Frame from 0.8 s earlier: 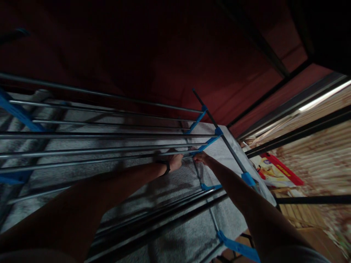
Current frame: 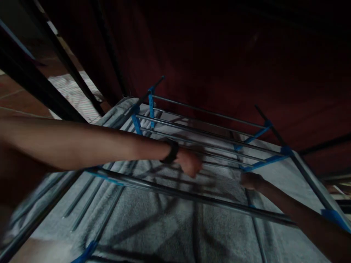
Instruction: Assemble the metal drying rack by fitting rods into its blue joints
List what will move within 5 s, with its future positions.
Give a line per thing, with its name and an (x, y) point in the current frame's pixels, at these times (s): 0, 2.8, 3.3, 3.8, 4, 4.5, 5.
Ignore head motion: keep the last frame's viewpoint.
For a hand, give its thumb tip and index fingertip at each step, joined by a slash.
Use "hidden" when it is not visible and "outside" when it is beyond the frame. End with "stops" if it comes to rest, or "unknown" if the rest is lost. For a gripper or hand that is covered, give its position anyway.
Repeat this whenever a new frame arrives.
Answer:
gray metal rod: (186, 165) (198, 158) stops
left hand: (194, 177)/(196, 177) (153, 151)/(151, 148) unknown
right hand: (239, 184)/(241, 182) (170, 155)/(167, 153) stops

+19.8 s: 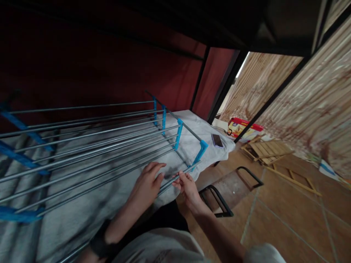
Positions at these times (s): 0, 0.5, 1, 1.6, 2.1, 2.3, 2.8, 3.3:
metal drying rack with blue joints: (115, 150) (115, 150) (115, 150) (129, 146) stops
gray metal rod: (145, 201) (141, 194) (139, 195) (137, 196) (137, 198) stops
left hand: (163, 172)/(167, 166) (196, 169)/(195, 169) unknown
right hand: (180, 172)/(179, 176) (178, 177)/(176, 176) (206, 166)/(204, 164) (201, 149)/(198, 153) stops

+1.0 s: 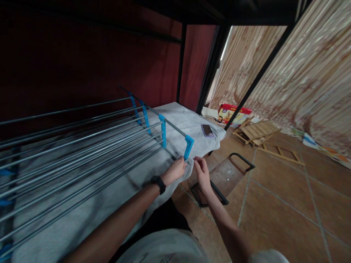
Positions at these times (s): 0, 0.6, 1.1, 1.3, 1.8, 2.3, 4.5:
metal drying rack with blue joints: (104, 155) (105, 154) (104, 156) (103, 155) (101, 155) (100, 155) (100, 161)
gray metal rod: (130, 203) (128, 204) (129, 205) (129, 205) (129, 207) (129, 208) (114, 226)
right hand: (195, 162)/(193, 159) (187, 145)/(185, 149) (187, 145)/(184, 151) (187, 145)/(183, 151) (186, 146)/(182, 151) (186, 147)/(183, 151) (181, 182)/(179, 177)

